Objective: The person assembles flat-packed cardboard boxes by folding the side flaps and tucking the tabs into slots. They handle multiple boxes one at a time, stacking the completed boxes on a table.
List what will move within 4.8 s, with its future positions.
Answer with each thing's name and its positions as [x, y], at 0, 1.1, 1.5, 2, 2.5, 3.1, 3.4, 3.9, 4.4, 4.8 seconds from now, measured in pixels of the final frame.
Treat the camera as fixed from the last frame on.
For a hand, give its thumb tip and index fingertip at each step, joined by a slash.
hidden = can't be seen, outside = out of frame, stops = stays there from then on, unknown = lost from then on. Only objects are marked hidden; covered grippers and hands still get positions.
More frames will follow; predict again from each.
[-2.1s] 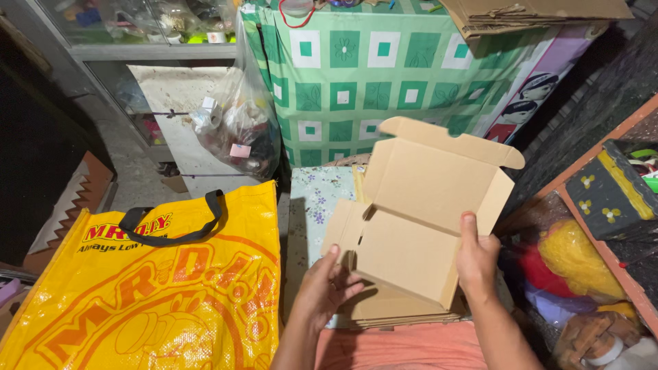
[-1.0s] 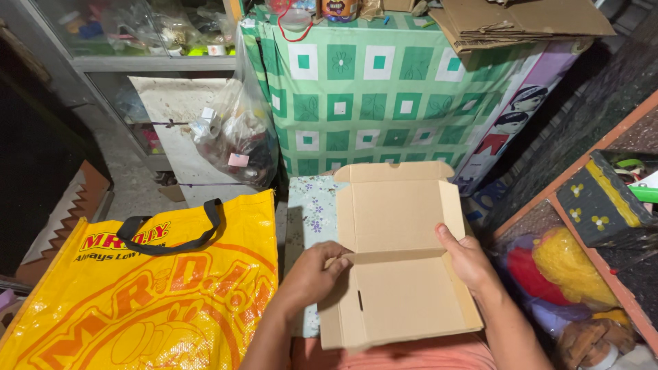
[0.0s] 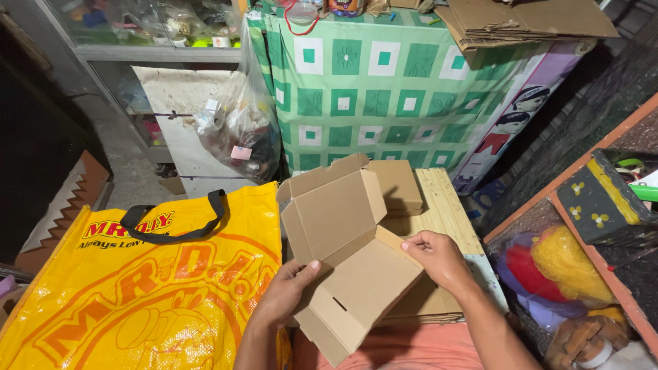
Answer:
brown cardboard mailer box: [347, 255] [347, 256] [342, 253] [337, 257] [332, 251] [329, 245] [334, 251] [355, 258] [364, 261] [371, 267]
left hand: [318, 262]/[325, 263] [335, 284]/[328, 266] [326, 283]/[318, 262] [321, 283]/[315, 264] [317, 278]/[308, 259] [322, 274]/[313, 259] [323, 278]/[313, 256] [325, 286]/[325, 260] [311, 268]/[321, 265] [318, 264]/[324, 267]
right hand: [404, 246]/[407, 247] [403, 235]/[406, 243] [412, 230]/[408, 240] [411, 225]/[413, 234] [425, 216]/[405, 221] [423, 230]/[412, 225] [426, 212]/[439, 204] [399, 249]/[401, 218] [417, 247]/[408, 250] [414, 243]/[403, 238]

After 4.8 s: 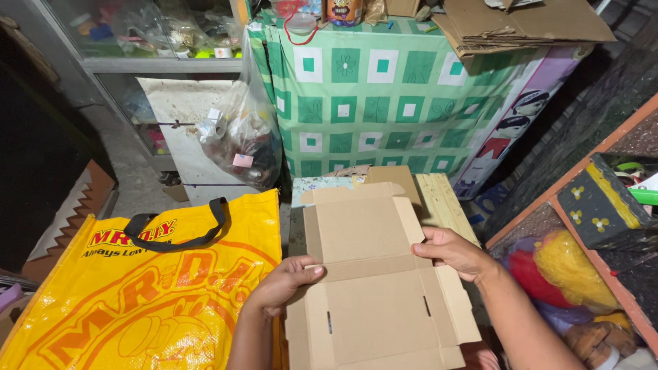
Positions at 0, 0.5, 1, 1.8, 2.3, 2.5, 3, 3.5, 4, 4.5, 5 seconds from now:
brown cardboard mailer box: [372, 272] [373, 272] [384, 282] [372, 274] [337, 212] [353, 214] [356, 232] [379, 245] [369, 243] [395, 214] [353, 211]
left hand: [320, 270]/[326, 273] [322, 251]/[332, 254] [320, 260]/[330, 251] [318, 263]/[323, 253] [345, 263]/[339, 256] [365, 266]/[360, 258] [331, 259]/[330, 263] [311, 254]/[318, 259] [324, 268]/[324, 265] [335, 247]/[290, 231] [333, 250]/[329, 221]
right hand: [415, 248]/[404, 244] [415, 250]/[404, 243] [419, 249]/[413, 249] [455, 211]/[443, 210] [392, 264]/[381, 257] [389, 262]/[385, 252] [408, 257]/[401, 258] [427, 264]/[423, 266] [426, 263]/[417, 264] [446, 241]/[434, 245] [391, 269]/[384, 243]

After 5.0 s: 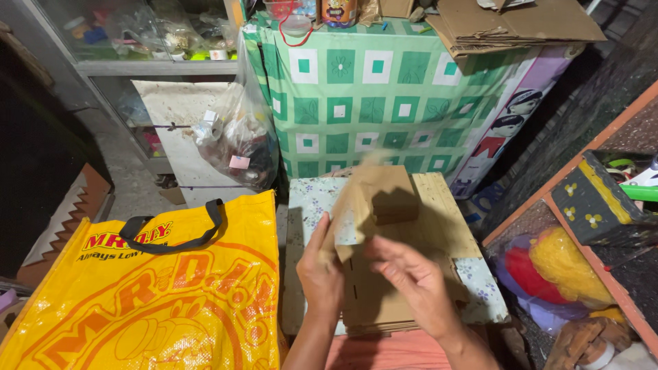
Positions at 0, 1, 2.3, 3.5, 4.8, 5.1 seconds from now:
brown cardboard mailer box: [347, 211] [363, 225] [383, 260] [391, 176] [395, 283] [393, 282]
left hand: [327, 250]/[323, 221] [307, 253]/[309, 259] [325, 274]/[329, 267] [329, 188]/[331, 182] [351, 274]/[353, 244] [402, 306]/[385, 268]
right hand: [386, 267]/[378, 242] [424, 251]/[420, 250] [448, 271]/[439, 263] [462, 181]/[452, 174] [445, 281]/[448, 277] [444, 283]/[464, 263]

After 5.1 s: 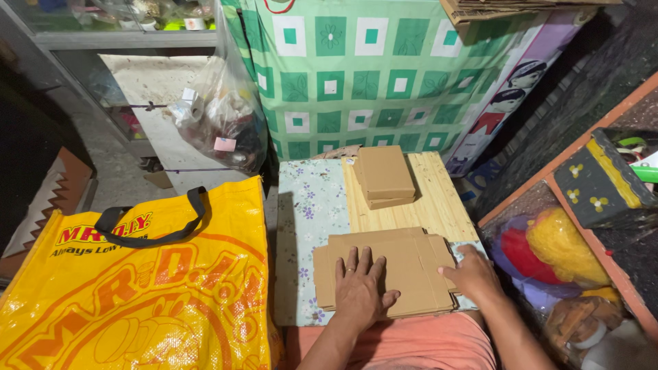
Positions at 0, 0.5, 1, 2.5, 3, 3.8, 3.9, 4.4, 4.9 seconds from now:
brown cardboard mailer box: [389, 269] [384, 269] [387, 274] [382, 273] [368, 273] [365, 272] [367, 272] [383, 301] [383, 301]
brown cardboard mailer box: [386, 171] [386, 171] [386, 171] [386, 171] [386, 171] [385, 175] [386, 175] [374, 200] [358, 244]
left hand: [398, 295]/[380, 256] [399, 295]/[382, 255] [376, 281]/[337, 250] [398, 298]/[365, 252] [395, 301]/[378, 261] [393, 299]/[375, 260] [393, 299]/[376, 259] [362, 249]/[338, 229] [345, 254]/[334, 241]
right hand: [440, 269]/[461, 248] [407, 254]/[401, 235] [413, 258]/[441, 236] [410, 251]/[415, 241] [366, 204]/[415, 174] [374, 204]/[411, 180] [377, 204]/[413, 179] [411, 230]/[390, 215] [426, 271]/[384, 259]

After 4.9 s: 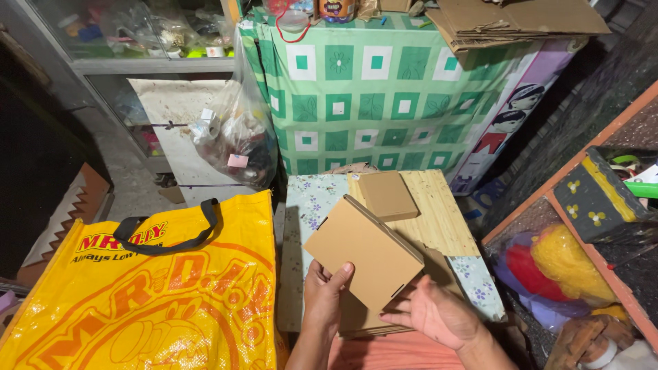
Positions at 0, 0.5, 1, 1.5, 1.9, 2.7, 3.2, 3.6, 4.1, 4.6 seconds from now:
brown cardboard mailer box: [363, 252] [388, 265] [386, 273] [382, 270] [380, 272] [396, 258] [409, 255] [397, 274] [377, 275] [372, 279]
left hand: [350, 263]/[341, 252] [367, 270]/[312, 239] [378, 278]/[329, 244] [382, 277]/[323, 246] [378, 273]/[320, 249] [383, 288]/[332, 242] [355, 308]/[348, 242] [352, 261]/[340, 244] [321, 251]/[329, 253] [316, 254]/[324, 255]
right hand: [428, 279]/[388, 268] [417, 301]/[417, 271] [413, 308]/[416, 274] [420, 301]/[416, 275] [419, 297]/[416, 272] [463, 231]/[449, 232] [455, 228]/[443, 220] [431, 226]/[423, 214] [422, 234]/[420, 227] [430, 235]/[417, 232]

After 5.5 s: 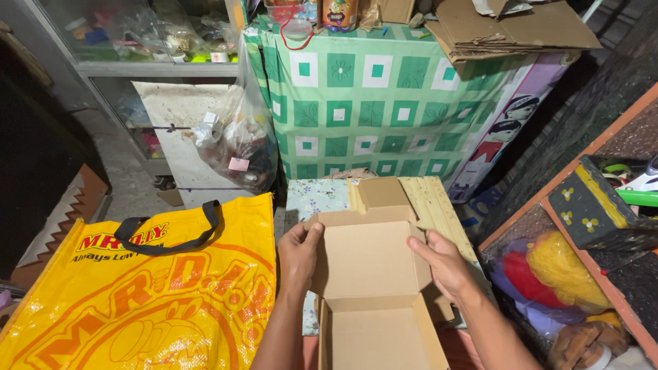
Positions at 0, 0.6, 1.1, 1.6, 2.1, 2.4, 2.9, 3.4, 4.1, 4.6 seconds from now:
brown cardboard mailer box: [372, 293] [374, 300] [369, 293] [368, 274] [388, 247] [385, 243] [388, 246] [390, 243] [391, 240] [392, 237]
left hand: [319, 225]/[324, 223] [317, 232]/[334, 232] [318, 229]/[325, 240] [306, 221]/[319, 228] [327, 242]/[329, 255] [347, 266]/[343, 266] [341, 260]/[335, 263] [345, 265]/[341, 265] [338, 263]/[333, 262] [344, 268]/[330, 257]
right hand: [412, 240]/[404, 233] [419, 216]/[397, 221] [425, 218]/[400, 221] [416, 242]/[391, 246] [434, 228]/[422, 226] [433, 227]/[419, 221] [426, 227]/[419, 228] [428, 226]/[423, 225] [426, 233]/[417, 246] [427, 228]/[420, 239]

